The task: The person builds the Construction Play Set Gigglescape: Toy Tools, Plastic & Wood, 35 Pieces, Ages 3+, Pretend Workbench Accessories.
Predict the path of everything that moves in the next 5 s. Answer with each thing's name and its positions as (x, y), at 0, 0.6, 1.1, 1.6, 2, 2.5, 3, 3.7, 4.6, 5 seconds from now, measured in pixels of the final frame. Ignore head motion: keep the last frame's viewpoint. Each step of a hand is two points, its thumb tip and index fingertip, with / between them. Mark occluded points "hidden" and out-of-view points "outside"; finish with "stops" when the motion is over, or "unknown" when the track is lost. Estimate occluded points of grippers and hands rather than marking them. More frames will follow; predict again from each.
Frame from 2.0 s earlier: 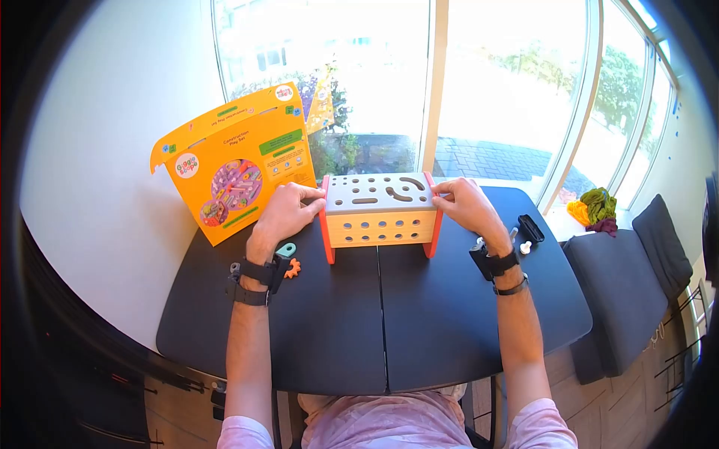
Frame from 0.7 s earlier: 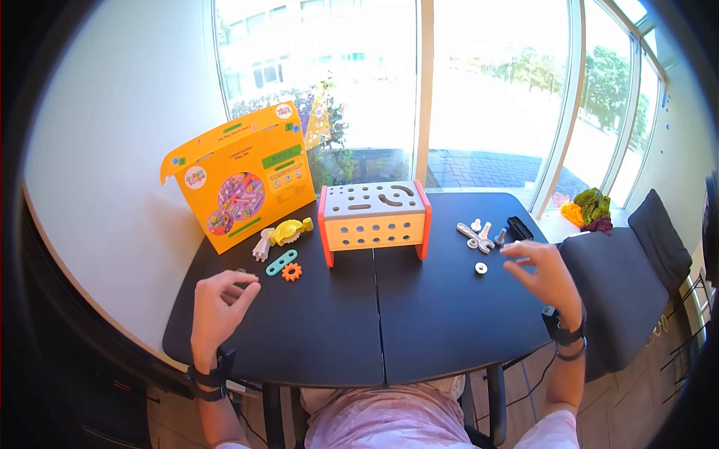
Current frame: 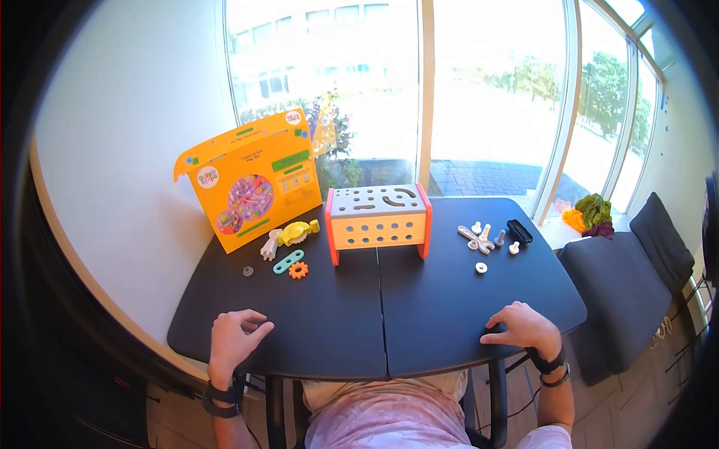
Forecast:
left hand: (270, 327)/(262, 320) (273, 343)/(262, 329) (273, 344)/(258, 338) (273, 344)/(259, 337) (275, 344)/(266, 331) stops

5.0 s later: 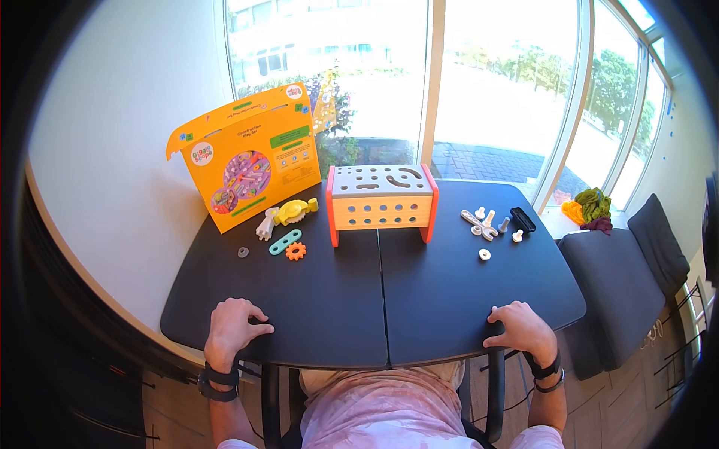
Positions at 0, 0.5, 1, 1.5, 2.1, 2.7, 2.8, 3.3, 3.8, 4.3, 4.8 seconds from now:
wooden toy workbench with red ends: (382, 201) (382, 201) (382, 201) (382, 201) (382, 201) (382, 201) (382, 201) (389, 200) (399, 206) (403, 210) (425, 208)
left hand: (269, 329)/(261, 319) (269, 330)/(261, 319) (269, 330)/(261, 319) (271, 330)/(262, 314) (272, 320)/(261, 297) (325, 260)/(315, 227) (337, 256)/(328, 227) (338, 234)/(334, 205) (346, 207)/(349, 196) (352, 260)/(357, 240) (374, 267)/(384, 236)
right hand: (486, 346)/(492, 322) (486, 346)/(492, 322) (486, 344)/(493, 319) (486, 343)/(487, 310) (488, 324)/(485, 297) (447, 261)/(456, 222) (432, 248)/(446, 217) (440, 217)/(439, 196) (451, 192)/(448, 193) (449, 222)/(447, 222) (466, 224)/(469, 229)

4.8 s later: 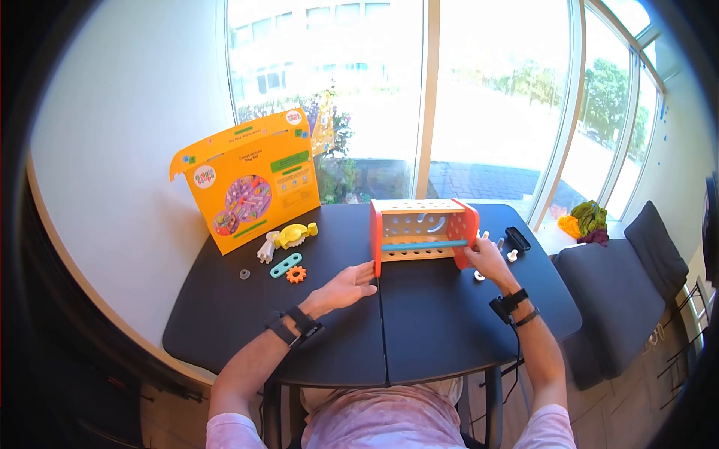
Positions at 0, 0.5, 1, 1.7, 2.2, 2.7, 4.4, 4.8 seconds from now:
left hand: (374, 291)/(383, 261) (379, 292)/(385, 262) (380, 292)/(385, 263) (378, 289)/(379, 263) (330, 301)/(326, 270) (297, 316)/(293, 283) (298, 314)/(293, 282) (300, 311)/(296, 282)
right hand: (463, 247)/(466, 251) (466, 248)/(470, 251) (468, 249)/(470, 250) (471, 255)/(469, 246) (508, 243)/(506, 233) (525, 237)/(525, 226) (522, 238)/(516, 231) (522, 233)/(515, 225)

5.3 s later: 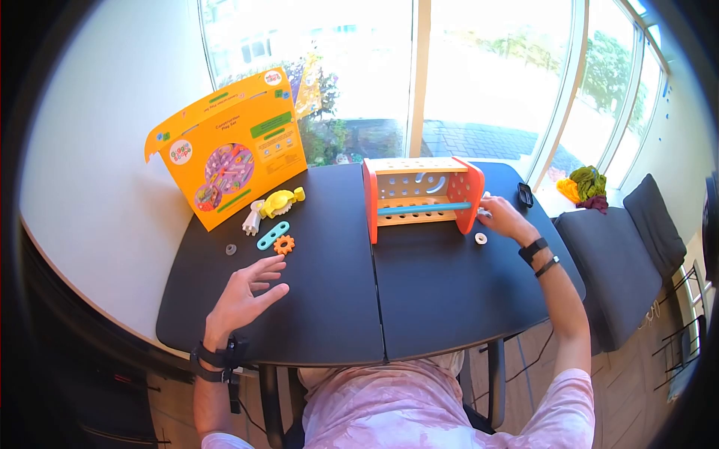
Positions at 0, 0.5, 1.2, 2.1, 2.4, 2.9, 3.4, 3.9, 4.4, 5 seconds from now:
cream toy wrench: (483, 213) (487, 228) (480, 267) (455, 287) (435, 277) (403, 285) (386, 293) (381, 301) (381, 298) (366, 303)
white round toy nut: (481, 238) (481, 238) (481, 238) (436, 272) (415, 286) (373, 314) (357, 293) (363, 297) (364, 294) (345, 282)
left hand: (286, 289)/(282, 257) (284, 290)/(282, 258) (293, 297)/(291, 265) (298, 302)/(298, 269) (337, 317)/(339, 288) (370, 325)/(378, 299) (351, 308)/(355, 279) (351, 311)/(356, 284) (352, 310)/(347, 274) (341, 282)/(342, 265)
right hand: (482, 217)/(471, 206) (493, 243)/(483, 229) (496, 261)/(477, 249) (460, 291)/(451, 279) (418, 299)/(419, 292) (381, 312)/(375, 316) (392, 304)/(394, 291) (385, 314)/(381, 298) (391, 312)/(373, 285) (384, 309)/(367, 313)

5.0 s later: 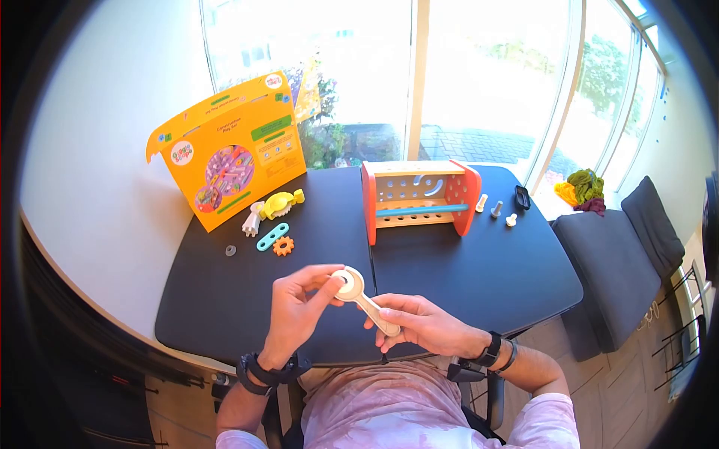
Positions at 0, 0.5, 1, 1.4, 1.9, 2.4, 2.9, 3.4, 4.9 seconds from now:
cream toy wrench: (365, 302) (372, 289) (418, 216) (384, 201) stops
white round toy nut: (344, 282) (350, 267) (403, 198) hidden hidden hidden hidden hidden hidden
left hand: (341, 280)/(342, 264) (330, 265)/(332, 251) (268, 254)/(269, 248) (241, 248)/(245, 247) (271, 283)/(268, 285) (264, 265)/(261, 259) (237, 237)/(237, 225) (227, 252)/(223, 237) (520, 218)/(517, 202)
right hand: (383, 308)/(366, 312) (395, 300)/(380, 302) (431, 226)/(423, 229) (390, 206)/(393, 214) (383, 198)/(391, 201) stops

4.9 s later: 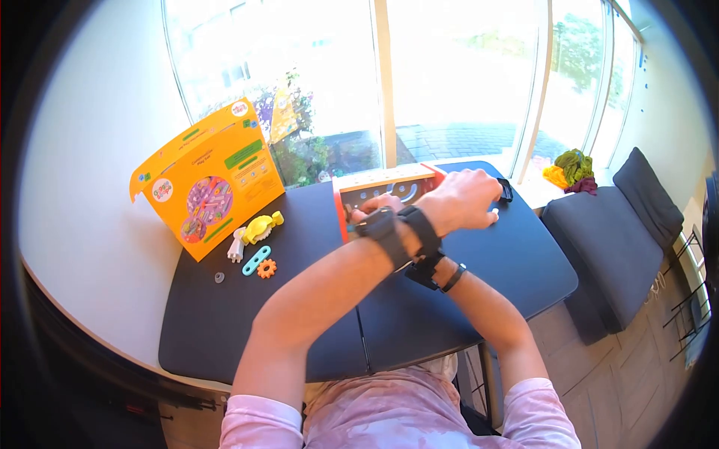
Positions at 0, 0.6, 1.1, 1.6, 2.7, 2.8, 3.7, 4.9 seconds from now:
short white toy bolt: (494, 213) hidden hidden (293, 163) (336, 218) stops
left hand: (492, 217)/(489, 200) (494, 223)/(498, 218) (529, 223)/(527, 209) (298, 173)/(297, 157) (332, 215)/(334, 219) (331, 215)/(334, 220) (330, 222)/(333, 211) (330, 218)/(331, 207)

